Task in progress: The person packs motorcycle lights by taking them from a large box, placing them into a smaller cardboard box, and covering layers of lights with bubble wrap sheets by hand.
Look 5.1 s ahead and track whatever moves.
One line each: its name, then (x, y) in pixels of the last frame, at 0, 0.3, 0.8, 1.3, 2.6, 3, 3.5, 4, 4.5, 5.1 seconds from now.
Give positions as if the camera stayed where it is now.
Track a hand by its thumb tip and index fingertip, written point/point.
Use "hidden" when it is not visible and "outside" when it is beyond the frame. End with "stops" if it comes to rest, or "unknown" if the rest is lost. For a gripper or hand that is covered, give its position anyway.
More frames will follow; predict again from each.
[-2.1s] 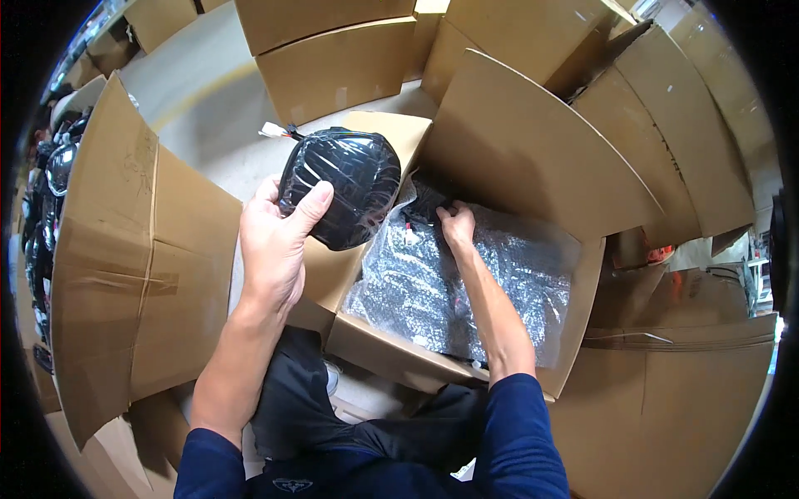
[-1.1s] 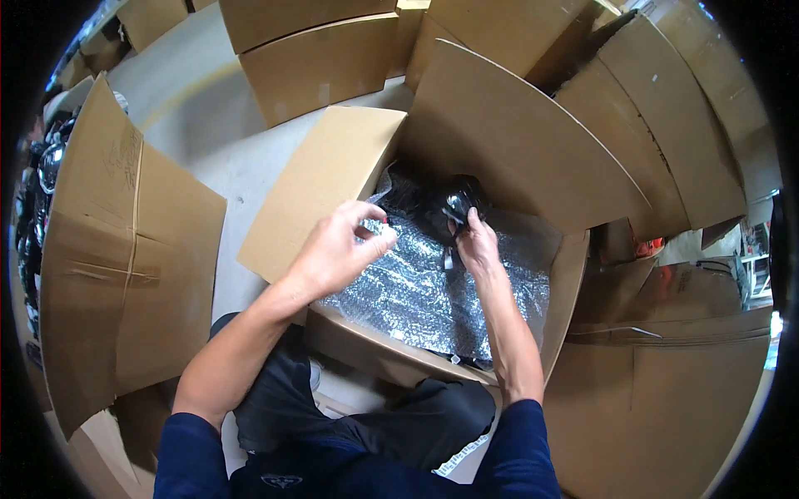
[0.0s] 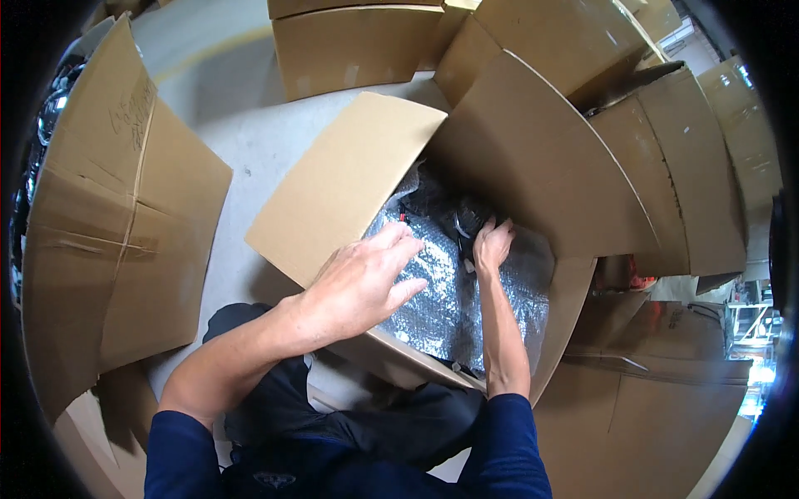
black film-wrapped motorcycle light: hidden hidden hidden hidden hidden hidden hidden hidden (655, 350) (505, 233)
black film-wrapped motorcycle light: hidden hidden hidden hidden hidden hidden hidden hidden (479, 477) (457, 326)
black film-wrapped motorcycle light: hidden hidden hidden hidden hidden hidden hidden hidden (391, 462) (381, 335)
left hand: (420, 283)/(419, 247) (417, 286)/(415, 251) (405, 286)/(404, 250) (402, 300)/(402, 260) unknown
right hand: (489, 216)/(507, 215) (459, 215)/(494, 197) (425, 208)/(434, 185) (425, 200)/(432, 180) (458, 250)/(463, 231) (473, 298)/(476, 274) (481, 314)/(490, 294) (445, 488)/(332, 236) (666, 388)/(670, 341) (516, 226)/(527, 225)

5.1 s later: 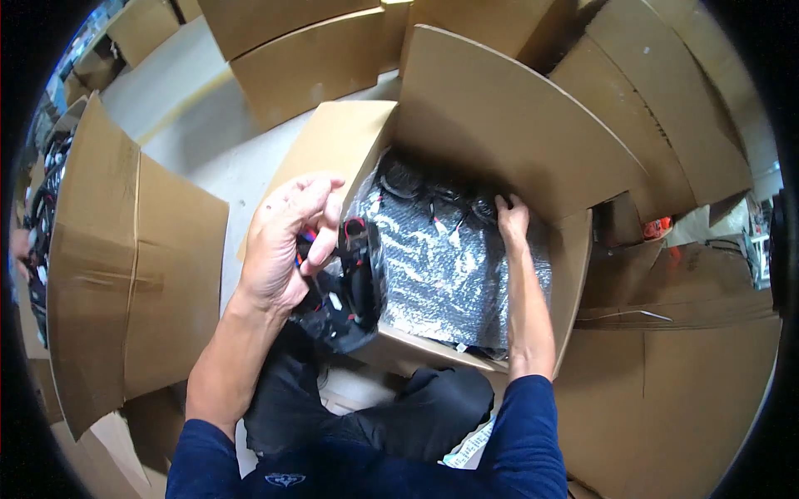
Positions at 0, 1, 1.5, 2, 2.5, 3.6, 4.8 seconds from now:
black film-wrapped motorcycle light: (362, 274) (495, 223) (524, 228) stops
black film-wrapped motorcycle light: (327, 306) (369, 340) (351, 293) (416, 244) (385, 213) (387, 219) hidden
left hand: (317, 181)/(338, 183) (422, 250)/(425, 240) (328, 185)/(359, 200) (464, 342)/(459, 333) (463, 361)/(456, 327) outside/(204, 482) unknown
right hand: (497, 195)/(511, 193) (520, 225)/(519, 205) (522, 219)/(537, 210) (450, 248)/(437, 251) (405, 212)/(406, 223) (394, 229)/(424, 201) (224, 157)/(130, 107)

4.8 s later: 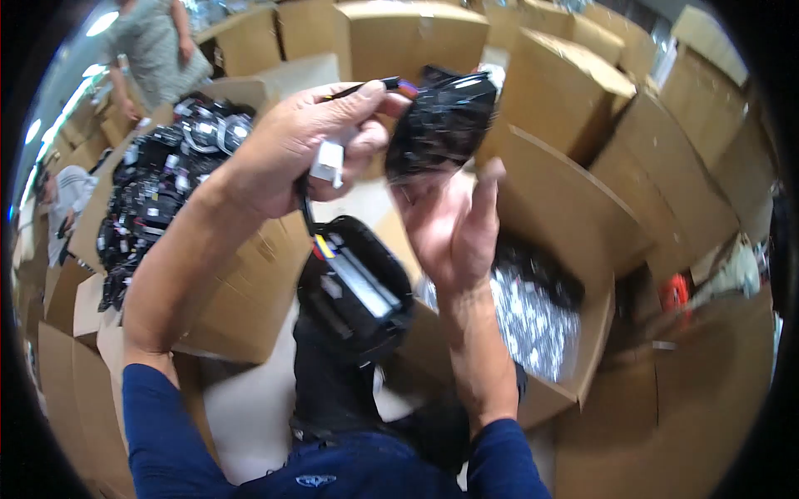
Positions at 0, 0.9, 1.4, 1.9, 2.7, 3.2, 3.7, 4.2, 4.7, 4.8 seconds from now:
black film-wrapped motorcycle light: (439, 125) (490, 289) (491, 284) (493, 276) stops
black film-wrapped motorcycle light: (356, 289) (460, 262) (515, 285) (529, 328) (521, 309) stops
black film-wrapped motorcycle light: hidden hidden hidden (189, 134) (205, 119) (202, 130) (390, 157) (587, 320) (542, 319) (567, 339)
black film-wrapped motorcycle light: hidden hidden hidden hidden hidden hidden hidden hidden (237, 45) (384, 74)
left hand: (372, 78)/(401, 109) (447, 170)/(458, 182) (530, 236)/(537, 236) (339, 354)/(352, 332) (228, 119)/(200, 113) (215, 127)/(209, 128) (362, 131)/(377, 120) (246, 126)/(236, 126) (248, 28)/(259, 31) (350, 53)/(359, 50)
right hand: (514, 164)/(430, 125) (500, 287)/(515, 293) (534, 273)/(514, 276) (539, 326)/(547, 328) (517, 331)/(526, 332) (514, 332)/(521, 331) (439, 181)/(425, 144) (592, 310)/(593, 309) (550, 326)/(561, 329) (559, 324)/(570, 322)

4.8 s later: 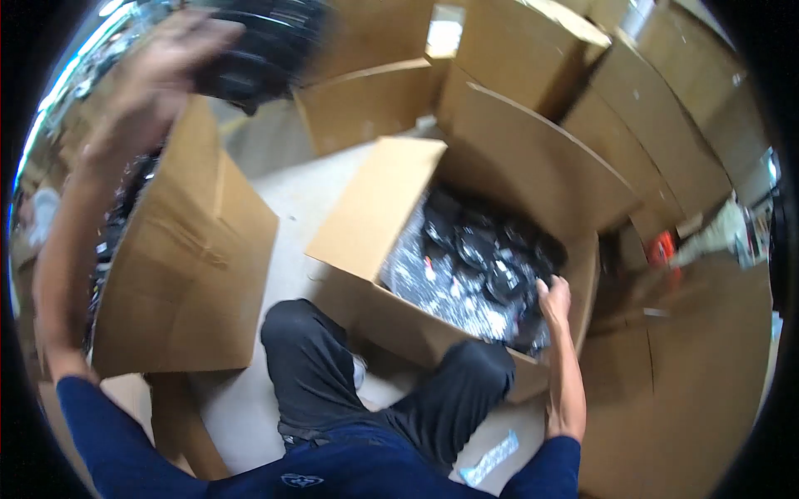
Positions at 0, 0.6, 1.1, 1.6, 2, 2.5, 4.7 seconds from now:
black film-wrapped motorcycle light: (256, 44) (414, 256) (423, 184) (412, 255) hidden hidden (396, 272)
black film-wrapped motorcycle light: hidden hidden hidden hidden hidden (79, 229) (436, 296)
left hand: (204, 35)/(225, 26) (457, 221)/(455, 188) (450, 200)/(453, 156) (203, 120)/(231, 56) (83, 221)/(81, 193) (75, 253)/(72, 241) (443, 171)/(430, 127)
right hand: (526, 274)/(537, 270) (464, 271)/(442, 199) (514, 212)/(486, 160) (420, 249)/(418, 253) (419, 278)/(430, 287) (413, 244)/(413, 247) (445, 280)/(448, 275)

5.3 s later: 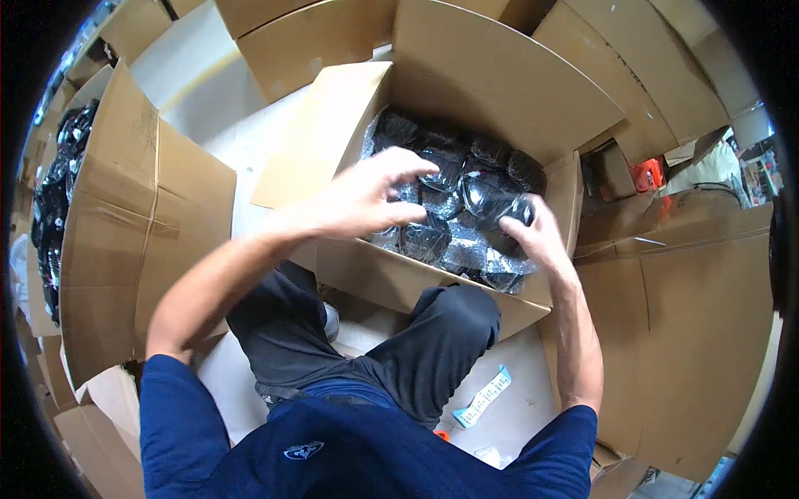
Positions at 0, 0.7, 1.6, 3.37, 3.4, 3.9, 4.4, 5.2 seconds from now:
black film-wrapped motorcycle light: (496, 202) hidden hidden (469, 236) stops
black film-wrapped motorcycle light: hidden (109, 199) (248, 59) (510, 261) stops
clear bubble wrap sheet: hidden hidden hidden (500, 483) (500, 483) (498, 487) (611, 455) (550, 43)
left hand: (421, 215)/(434, 170) (111, 184)/(100, 180) (173, 53)/(184, 37) (428, 245)/(423, 238) (425, 242)/(420, 235) (415, 225)/(406, 225) (568, 455)/(574, 441) outside
right hand: (506, 222)/(513, 203) (483, 254)/(494, 245) (391, 123)/(392, 73) (448, 430)/(454, 433) (451, 439)/(457, 443) outside (548, 436)/(572, 426) (757, 219)/(767, 186)

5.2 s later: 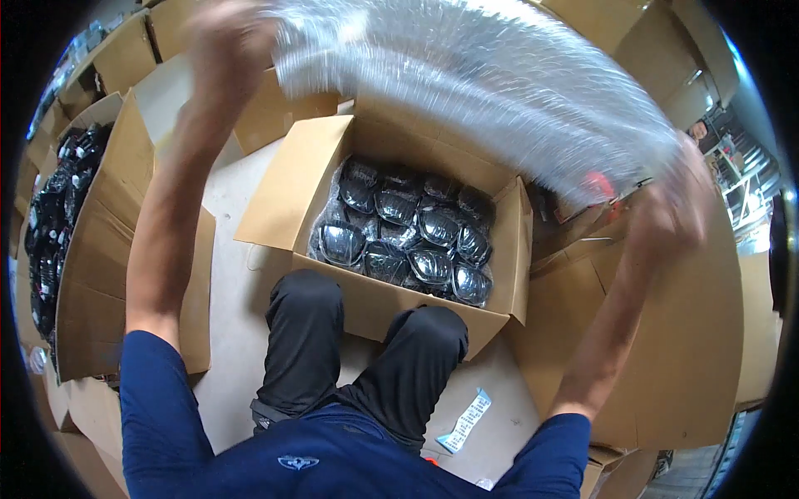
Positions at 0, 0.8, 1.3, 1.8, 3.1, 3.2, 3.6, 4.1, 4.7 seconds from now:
clear bubble wrap sheet: (468, 81) (428, 230) (428, 217) (438, 229) (425, 233) (419, 230) stops
black film-wrapped motorcycle light: hidden hidden hidden hidden (105, 89) (172, 70) (472, 118) (392, 159) (382, 166)
pair of black wired motorcycle lights: hidden hidden hidden hidden hidden (95, 68) (337, 116) (292, 157) (317, 172)
left hand: (274, 29)/(278, 23) (346, 251)/(349, 240) (82, 159)/(76, 137) (98, 168)/(97, 135) unknown
right hand: (673, 169)/(673, 137) (480, 302)/(486, 295) (481, 285)/(487, 284) (488, 288)/(494, 291) (338, 207)/(331, 204) (315, 173)/(279, 176) (527, 155)/(489, 107) (411, 143)/(404, 150) (385, 171)/(403, 156)

